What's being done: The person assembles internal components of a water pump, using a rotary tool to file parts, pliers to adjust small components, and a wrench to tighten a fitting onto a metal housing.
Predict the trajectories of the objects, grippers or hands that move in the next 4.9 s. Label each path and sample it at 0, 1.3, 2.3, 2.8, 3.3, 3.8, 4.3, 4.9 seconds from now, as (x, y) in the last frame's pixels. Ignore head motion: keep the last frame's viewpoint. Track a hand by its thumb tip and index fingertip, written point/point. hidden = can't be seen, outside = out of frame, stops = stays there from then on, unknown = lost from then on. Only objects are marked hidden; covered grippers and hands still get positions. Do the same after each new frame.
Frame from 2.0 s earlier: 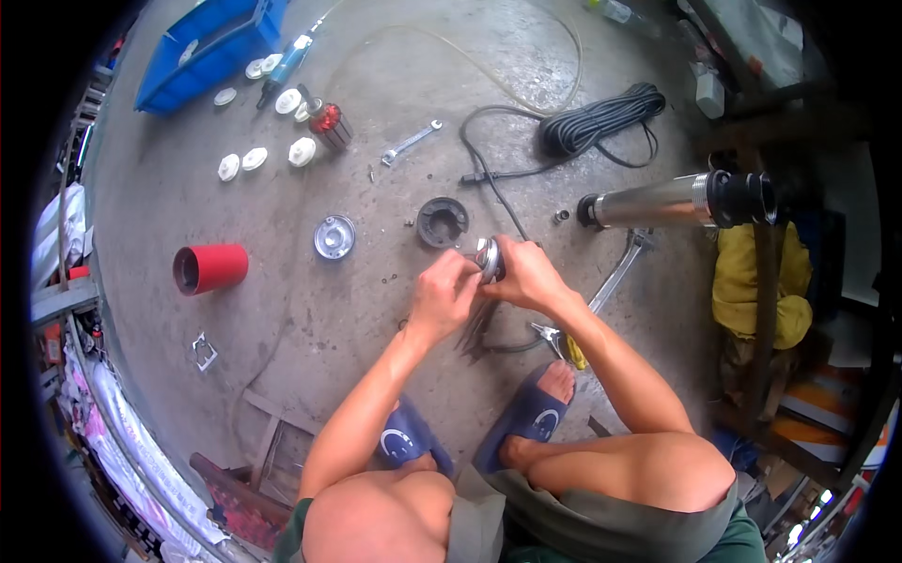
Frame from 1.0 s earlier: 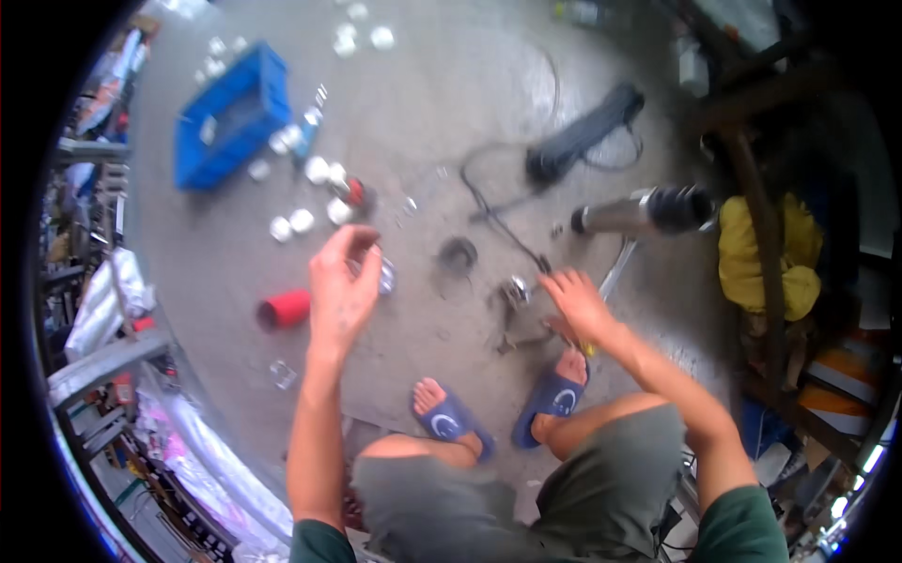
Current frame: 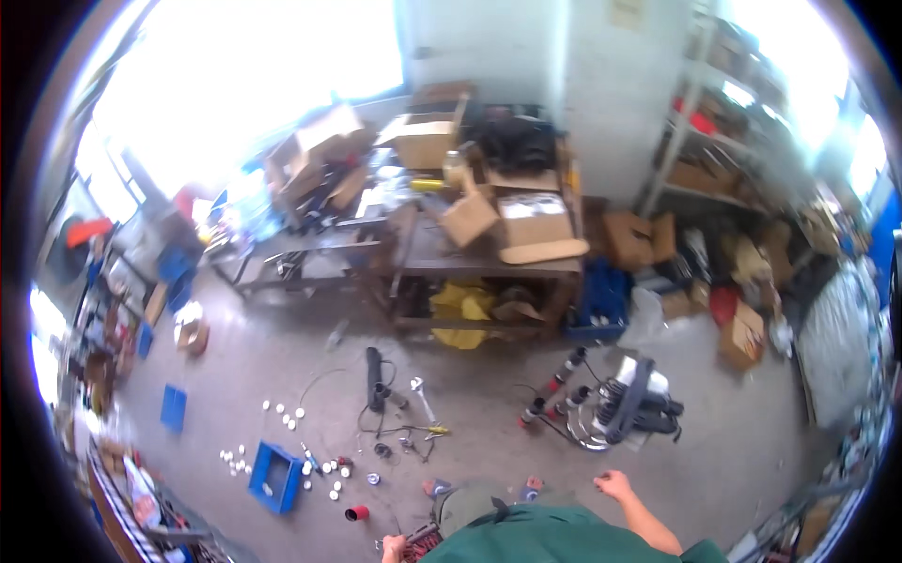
left hand: (403, 534)/(405, 536) (721, 473)/(717, 470) (812, 425)/(809, 427) (826, 412)/(824, 413) (864, 397)/(863, 397) (860, 397)/(858, 397) (874, 383)/(873, 383) (868, 372)/(867, 373)
right hand: (596, 478)/(601, 477) outside (775, 534)/(770, 539) (848, 464)/(845, 468) (860, 454)/(858, 459) unknown

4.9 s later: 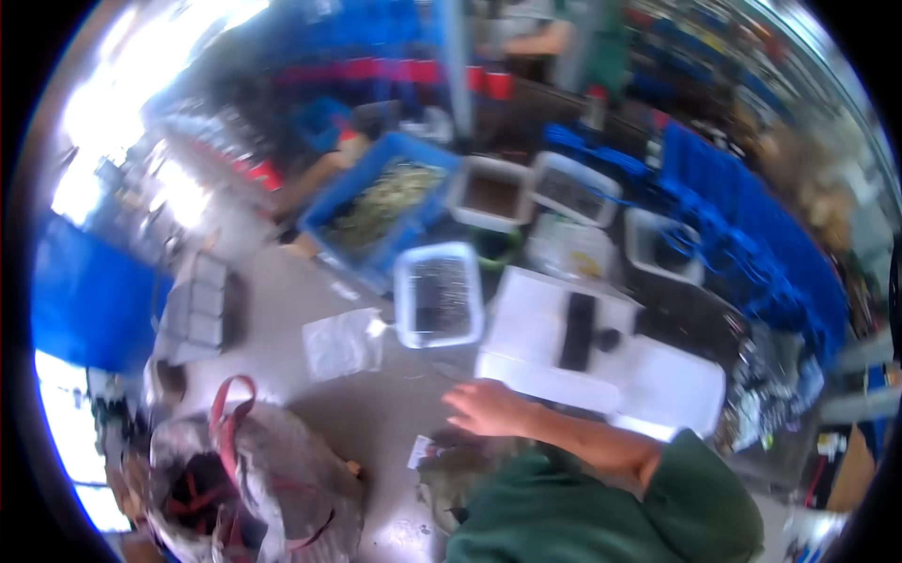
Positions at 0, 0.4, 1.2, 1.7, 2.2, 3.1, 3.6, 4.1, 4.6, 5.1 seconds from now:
left hand: (445, 541)/(447, 541) (343, 476)/(346, 475) (370, 501)/(377, 500) (423, 465)/(424, 460) (309, 450)/(318, 453) (262, 419)/(267, 420) (234, 350)/(239, 353) (240, 339)/(244, 342) (268, 313)/(274, 316) (299, 326)/(305, 327)
right hand: (470, 412)/(475, 396) (419, 393)/(427, 379) (272, 333)/(268, 325) (251, 374)/(249, 372) (241, 345)/(241, 338) (228, 302)/(232, 293) (248, 290)/(255, 285) (259, 293)/(268, 289) (293, 357)/(305, 362) (369, 391)/(382, 395)

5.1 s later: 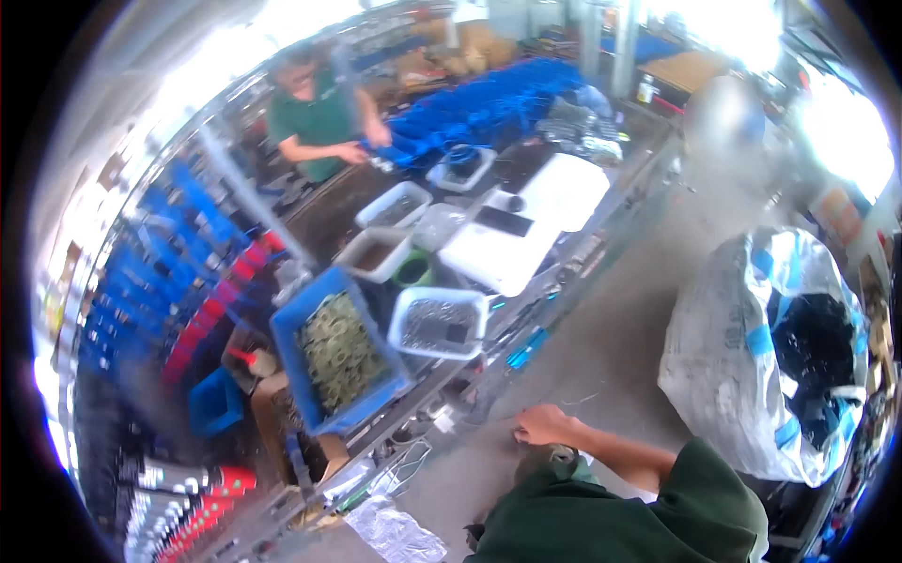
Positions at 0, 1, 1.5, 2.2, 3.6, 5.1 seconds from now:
left hand: (426, 540)/(428, 537) (447, 535)/(446, 535) (471, 549)/(475, 549) (233, 415)/(227, 413) (236, 405)/(238, 404) (325, 453)/(328, 448)
right hand: (519, 437)/(524, 428) (550, 399)/(555, 393) (528, 419)/(527, 405) (335, 467)/(331, 452) (311, 463)/(313, 451) (417, 487)/(422, 471)

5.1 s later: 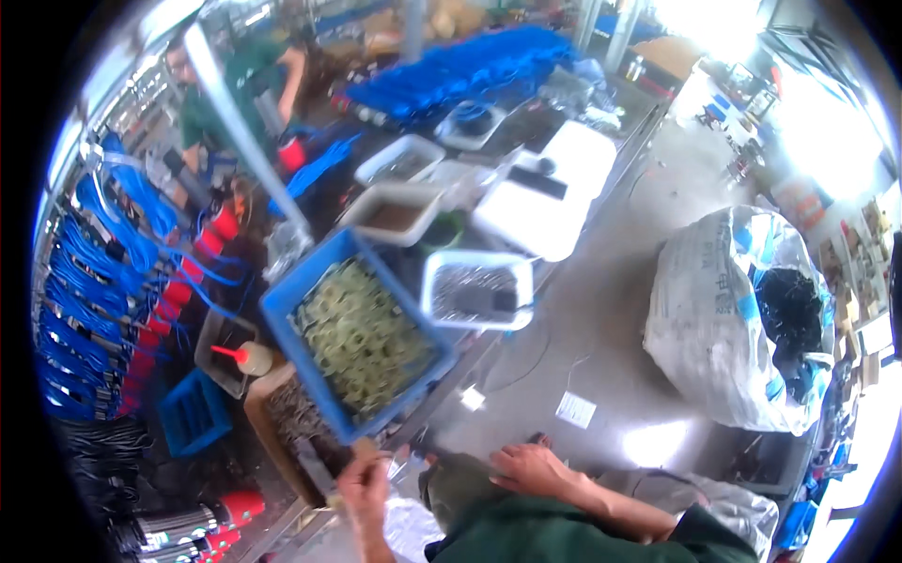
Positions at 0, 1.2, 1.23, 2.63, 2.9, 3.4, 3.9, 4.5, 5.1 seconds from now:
left hand: (384, 464)/(385, 457) (705, 154)/(704, 158) (705, 151)/(704, 155) (702, 117)/(698, 119) (699, 116)/(700, 118) (700, 105)/(698, 107) (720, 98)/(720, 99) (729, 104)/(728, 104) (724, 125)/(721, 124)
right hand: (498, 478)/(498, 459) (702, 316)/(703, 321) (706, 300)/(707, 304) (736, 186)/(736, 188) (748, 162)/(747, 165) (748, 143)/(747, 146) (749, 137)/(749, 139) (748, 125)/(748, 126) (736, 135)/(736, 136)

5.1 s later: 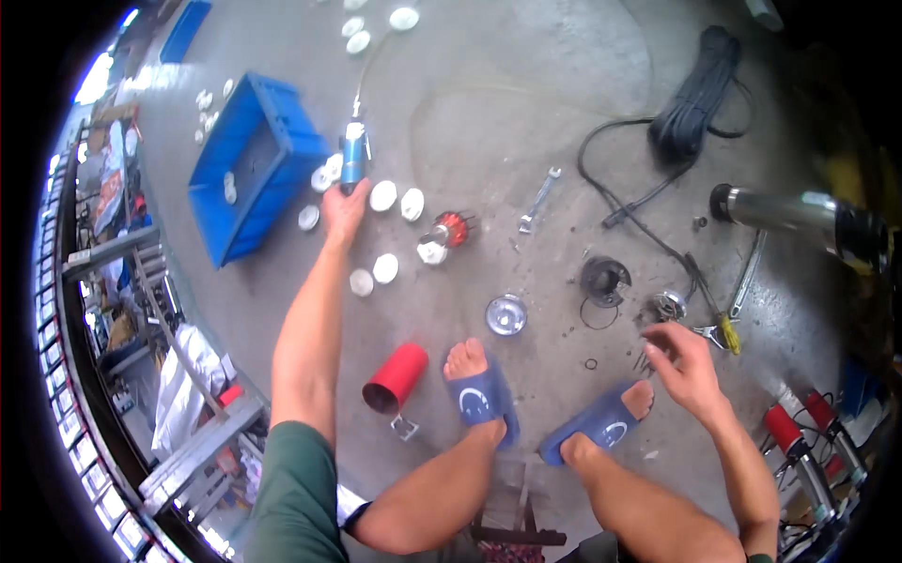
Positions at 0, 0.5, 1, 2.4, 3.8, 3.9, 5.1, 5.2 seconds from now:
blue and silver pneumatic rotary tool: (352, 155) (679, 377) (599, 315) (581, 337) (607, 341) (611, 336) (585, 384) (593, 387)
pointed silver tool bit: hidden hidden hidden hidden (546, 398) (554, 379) (668, 454) hidden
left hand: (368, 181)/(351, 184) (613, 437)/(596, 395) (570, 389)/(565, 409) (546, 410)/(560, 394) (551, 420)/(531, 401) (561, 438)/(537, 391) (644, 446)/(654, 426) (645, 449)/(657, 427)
right hand: (651, 347)/(651, 334) (656, 375)/(625, 360) (574, 301)/(560, 283) (563, 303)/(549, 298) (607, 297)/(585, 289) (632, 298)/(599, 291) (675, 463)/(655, 464) (669, 465)/(660, 461)

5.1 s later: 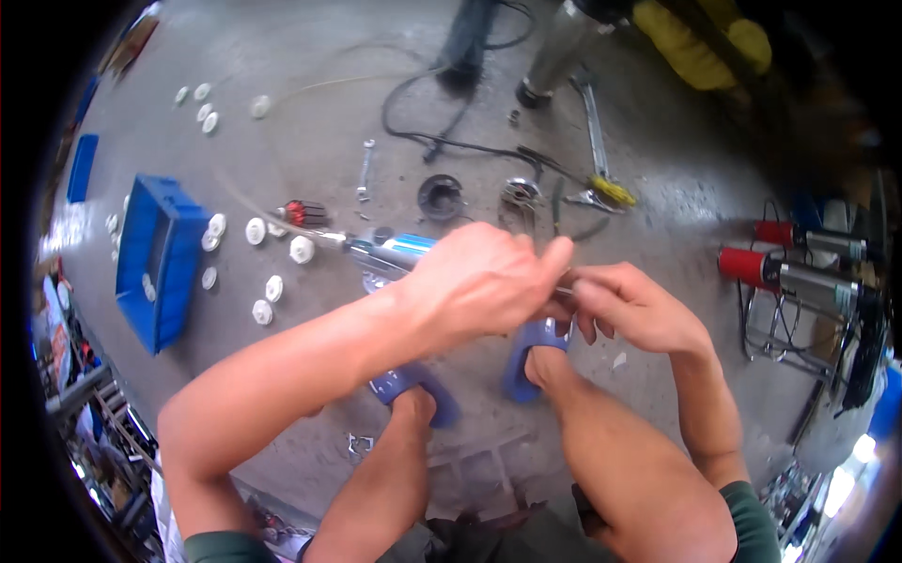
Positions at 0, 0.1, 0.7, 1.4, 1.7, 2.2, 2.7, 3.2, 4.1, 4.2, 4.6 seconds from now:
blue and silver pneumatic rotary tool: (409, 255) (417, 252) (379, 391) (386, 397) (381, 403) (365, 391) (353, 414) (419, 373) (410, 356) (410, 348) (401, 328)
pliers with green and yellow handles: (568, 225) (568, 225) (568, 225) (568, 225) (568, 225) (568, 225) (568, 225) (566, 236) (489, 345) (486, 340) (471, 332)
pointed silver tool bit: (564, 291) hidden hidden hidden (525, 410) (501, 393) (478, 376) (456, 359) (454, 327) (450, 316) (429, 288)
left hand: (533, 301)/(524, 270) (538, 304)/(528, 269) (515, 410)/(495, 384) (507, 417)/(496, 402) (506, 427)/(492, 411) (483, 424)/(475, 401) (483, 455)/(463, 436) (437, 386)/(430, 376) (446, 357)/(437, 344) (445, 349)/(432, 339) (431, 325)/(423, 325)
right hand: (571, 288)/(560, 313) (568, 298)/(564, 308) (546, 397)/(565, 390) (530, 409)/(548, 401) (535, 413)/(559, 404) (518, 402)/(535, 410) (516, 437)/(540, 429) (588, 235)/(558, 214) (514, 373)/(488, 323) (509, 366)/(490, 323) (499, 365)/(485, 338)

